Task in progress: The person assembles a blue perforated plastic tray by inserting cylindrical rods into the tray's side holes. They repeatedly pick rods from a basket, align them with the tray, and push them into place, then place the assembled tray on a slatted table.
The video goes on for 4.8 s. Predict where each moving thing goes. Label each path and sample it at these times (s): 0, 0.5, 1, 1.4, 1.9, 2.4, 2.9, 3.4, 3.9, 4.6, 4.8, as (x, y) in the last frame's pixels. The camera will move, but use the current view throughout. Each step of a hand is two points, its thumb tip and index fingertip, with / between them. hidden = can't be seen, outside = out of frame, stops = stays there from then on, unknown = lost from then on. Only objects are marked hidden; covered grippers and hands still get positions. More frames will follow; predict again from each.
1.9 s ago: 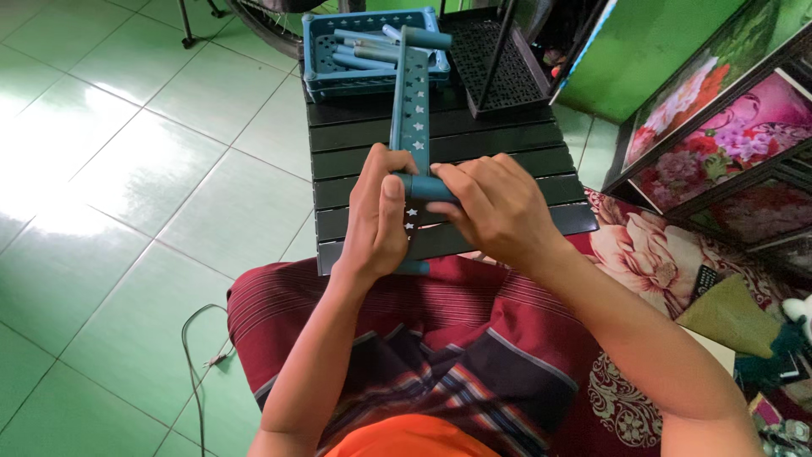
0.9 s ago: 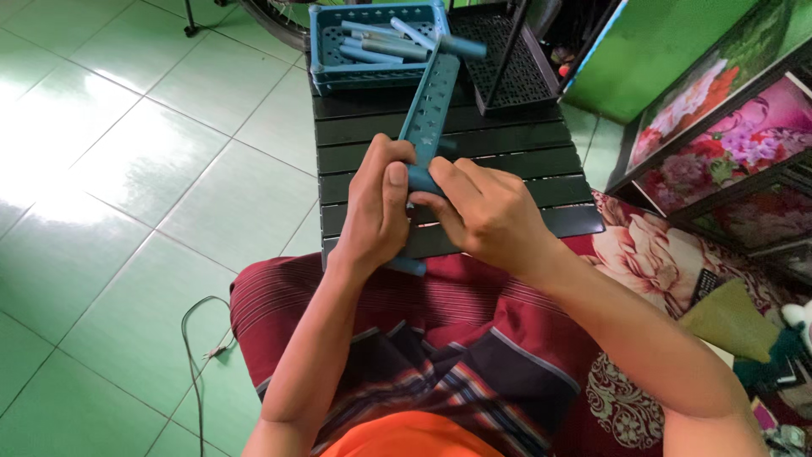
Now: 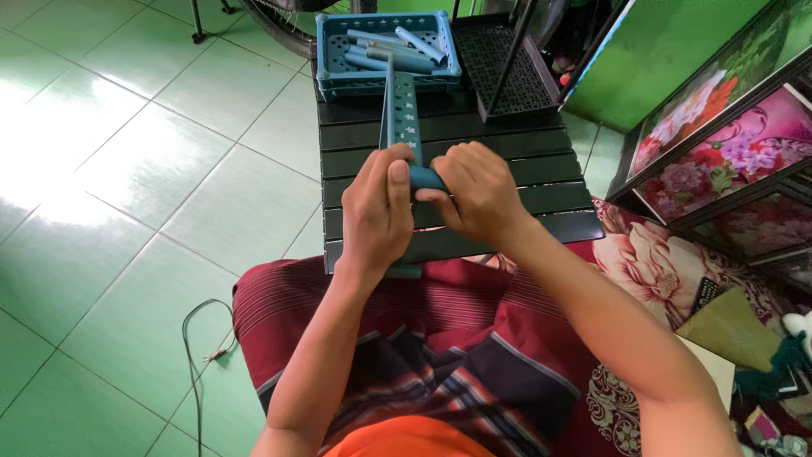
blue perforated plastic tray: (402, 137) (414, 134) (412, 141) (406, 139) (397, 135) (397, 143) (392, 148) (390, 132) (452, 142) (422, 159) (422, 160)
short blue plastic leg: (431, 179) (432, 176) (424, 185) (420, 184) (422, 183) (413, 196) (333, 186) (262, 177) (361, 215) hidden hidden
left hand: (399, 160)/(411, 155) (396, 153)/(407, 147) (378, 151)/(392, 172) (375, 155)/(390, 181) (373, 159)/(387, 181) (378, 172)/(389, 193) (351, 169)/(370, 185) (253, 147)/(296, 142) (349, 171)/(359, 185) (358, 210)/(364, 189) (339, 170)/(336, 137)
right hand: (415, 191)/(437, 169) (416, 181)/(432, 180) (404, 198)/(432, 174) (407, 190)/(415, 182) (438, 173)/(441, 179) (422, 165)/(425, 190) (398, 164)/(406, 181) (586, 106)/(540, 140) (606, 114)/(542, 140) (506, 175)/(502, 167) (518, 166)/(516, 153)

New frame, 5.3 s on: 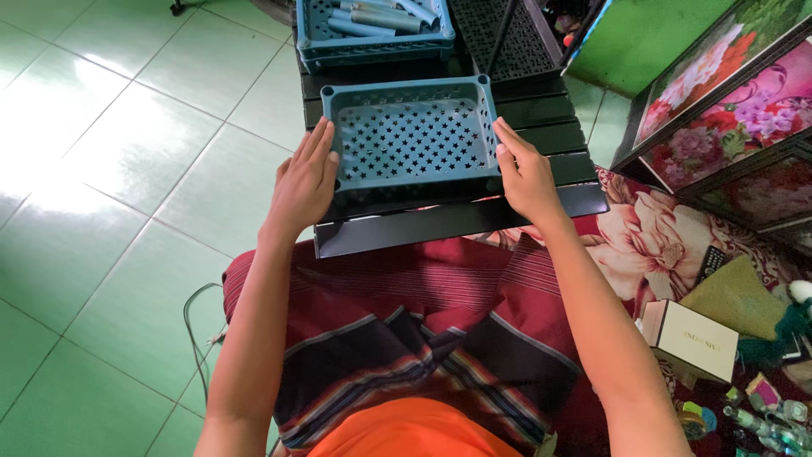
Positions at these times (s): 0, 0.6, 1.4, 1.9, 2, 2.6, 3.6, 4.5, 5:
blue perforated plastic tray: (412, 135) (412, 132) (400, 118) (404, 116) (403, 115) (394, 120) (395, 113) (396, 105) (390, 95)
long gray-blue plastic rod: (387, 22) (387, 22) (387, 22) (387, 22) (387, 22) (387, 22) (419, 37) (507, 128) (442, 142)
left hand: (333, 158)/(329, 125) (330, 166)/(330, 150) (324, 160)/(322, 156) (319, 117)/(313, 126) (324, 107)/(316, 115) (320, 112)/(319, 118) (324, 127)/(339, 126) (325, 133)/(321, 101) (310, 121)/(314, 93)
right hand: (500, 147)/(497, 125) (517, 153)/(502, 150) (508, 139)/(509, 171) (542, 141)/(508, 151) (533, 145)/(511, 159) (429, 65)/(432, 62) (436, 50)/(430, 33) (525, 123)/(491, 130) (451, 151)/(448, 148)

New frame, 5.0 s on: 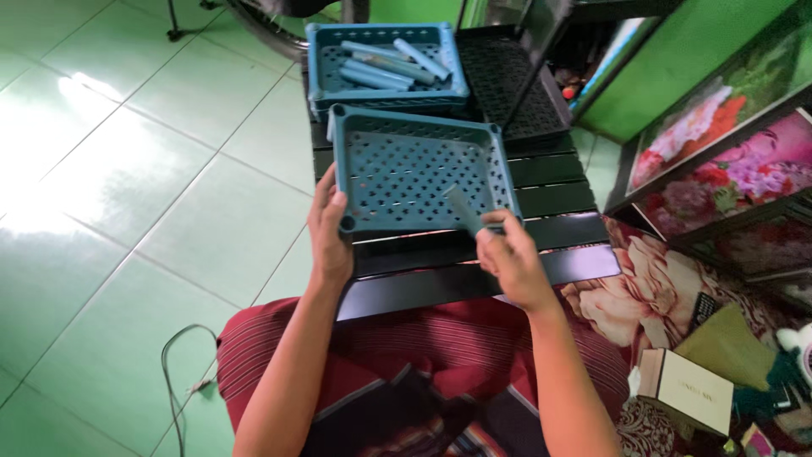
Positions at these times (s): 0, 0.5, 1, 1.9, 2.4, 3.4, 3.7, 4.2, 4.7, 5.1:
blue perforated plastic tray: (422, 175) (418, 174) (421, 176) (448, 171) (440, 145) (462, 134) (460, 131) stops
short blue plastic leg: hidden hidden hidden hidden (392, 195) (432, 156) (424, 146) (423, 142) (428, 134) (427, 136)
long gray-blue plastic rod: (471, 218) (406, 225) (416, 249) (479, 274) (521, 239) (520, 195) (515, 183) (514, 183) (512, 177) (521, 185)
left hand: (340, 198)/(340, 164) (353, 205)/(363, 171) (378, 220)/(365, 170) (435, 234)/(395, 159) (443, 262)/(368, 155) (469, 172)/(417, 127) (467, 162)/(414, 119) (457, 162)/(411, 114) (460, 160)/(415, 106) (457, 157)/(413, 108)
right hand: (483, 231)/(477, 224) (409, 241)/(402, 213) (428, 270)/(413, 238) (486, 302)/(466, 263) (508, 260)/(512, 216) (510, 186)/(541, 204) (501, 174)/(529, 187) (496, 195)/(528, 174) (499, 181)/(513, 173) (515, 200)/(542, 178)

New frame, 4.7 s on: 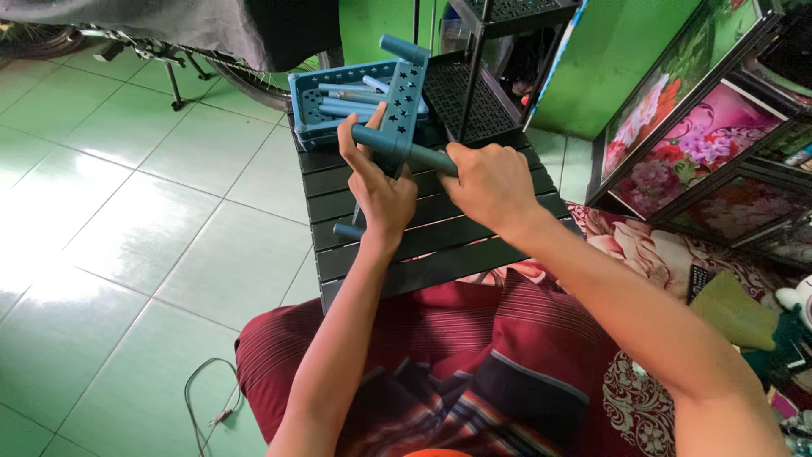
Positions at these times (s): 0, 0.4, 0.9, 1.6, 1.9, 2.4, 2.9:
right hand: (440, 170)/(452, 162) (450, 181)/(465, 158) (438, 174)/(462, 158) (428, 177)/(453, 166) (424, 174)/(447, 158) (409, 168)/(446, 159) (420, 175)/(443, 153)

